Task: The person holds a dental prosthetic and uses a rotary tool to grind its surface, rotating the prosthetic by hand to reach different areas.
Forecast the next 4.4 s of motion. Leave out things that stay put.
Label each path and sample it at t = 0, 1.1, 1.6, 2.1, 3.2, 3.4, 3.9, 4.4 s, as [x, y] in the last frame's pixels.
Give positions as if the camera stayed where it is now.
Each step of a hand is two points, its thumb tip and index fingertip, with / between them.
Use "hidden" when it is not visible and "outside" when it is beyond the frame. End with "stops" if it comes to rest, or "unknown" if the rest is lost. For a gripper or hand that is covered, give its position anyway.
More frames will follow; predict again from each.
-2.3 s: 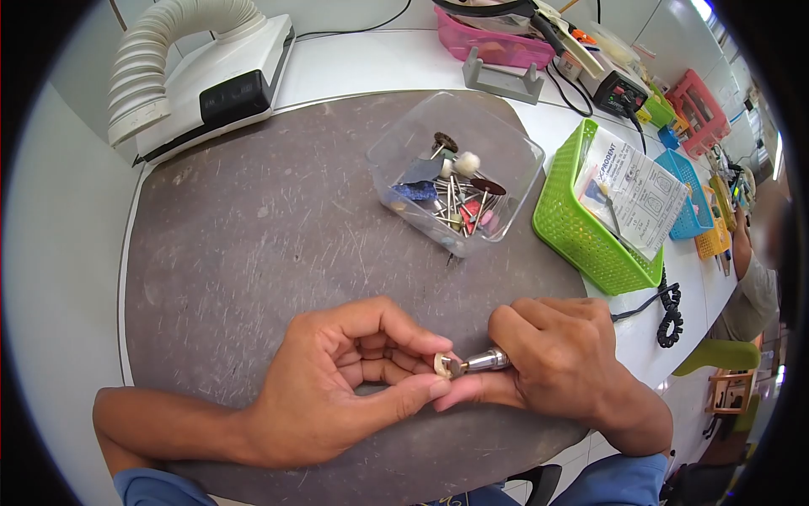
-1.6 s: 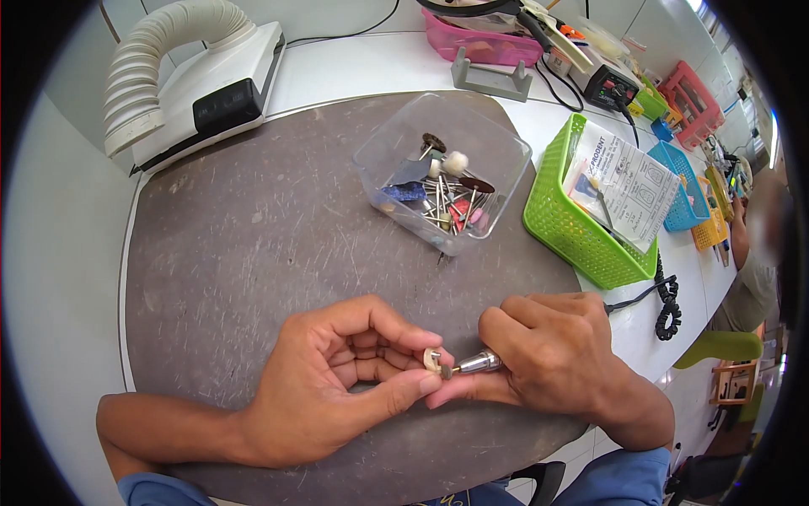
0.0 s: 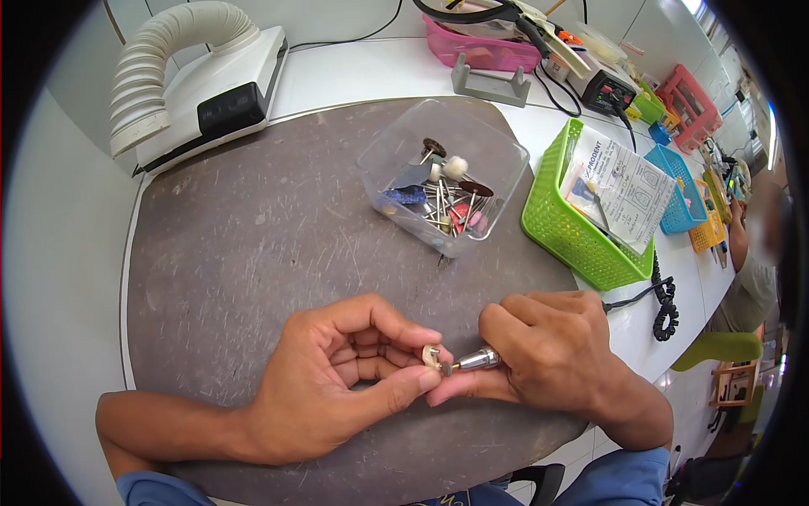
silver rotary handpiece: [484, 358] [487, 354] [484, 353] [484, 354] [484, 354] [484, 356] [497, 342] [501, 340]
right hand: [439, 393]/[518, 352] [440, 388]/[520, 351] [438, 389]/[518, 349] [438, 390]/[518, 350] [439, 386]/[518, 349] [440, 386]/[518, 351] [441, 371]/[521, 342] [443, 367]/[523, 342]

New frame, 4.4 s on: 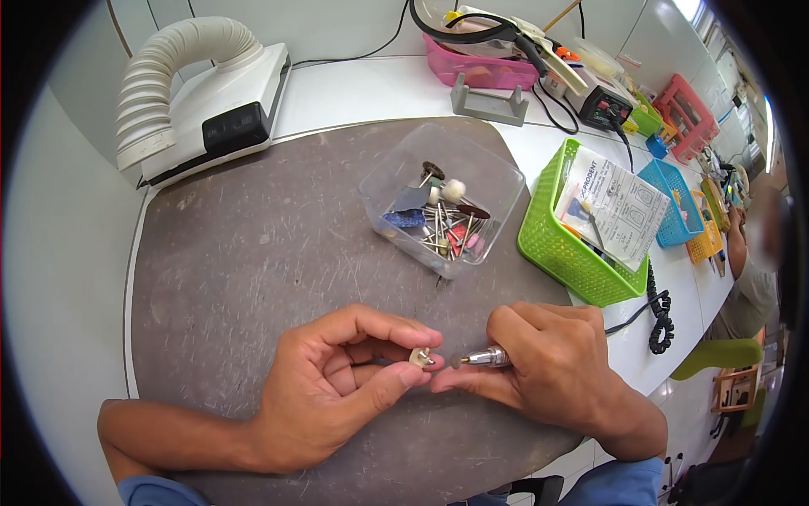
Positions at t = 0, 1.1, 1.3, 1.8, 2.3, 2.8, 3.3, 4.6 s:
small ivory dental prosthetic: [420, 358] [431, 387] [432, 386] [428, 381] [429, 383] [428, 378] [428, 379] [428, 369]
silver rotary handpiece: [496, 358] [495, 365] [495, 362] [489, 364] [485, 367] [484, 369] [482, 374] [499, 358]
left hand: [413, 379]/[416, 340] [426, 410]/[428, 374] [424, 408]/[431, 375] [420, 402]/[423, 370] [419, 403]/[420, 375] [421, 397]/[422, 368] [421, 396]/[422, 370] [418, 384]/[425, 349]
right hand: [440, 383]/[517, 359] [448, 392]/[512, 365] [443, 392]/[512, 365] [441, 392]/[511, 366] [440, 392]/[507, 368] [437, 401]/[508, 373] [435, 406]/[508, 374] [442, 390]/[516, 362]

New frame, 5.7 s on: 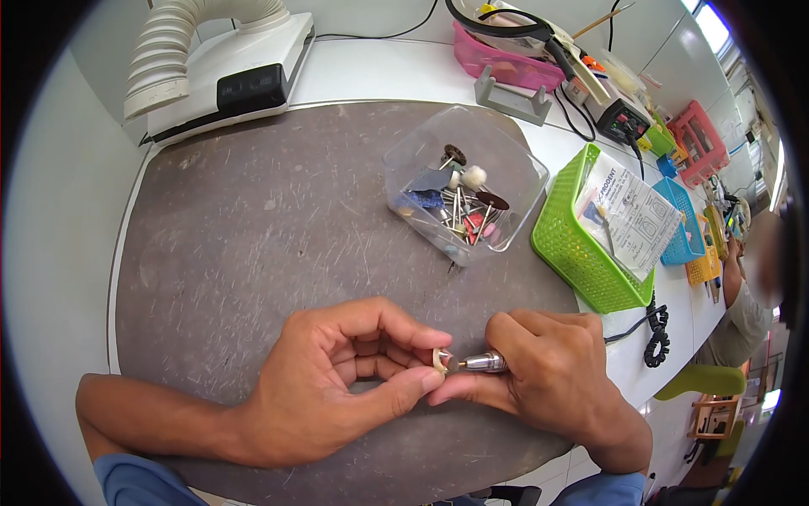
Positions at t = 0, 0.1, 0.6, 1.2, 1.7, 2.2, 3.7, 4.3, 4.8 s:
left hand: [426, 384]/[436, 347] [425, 383]/[436, 345] [427, 384]/[436, 349] [431, 375]/[437, 330] [430, 383]/[434, 343] unknown

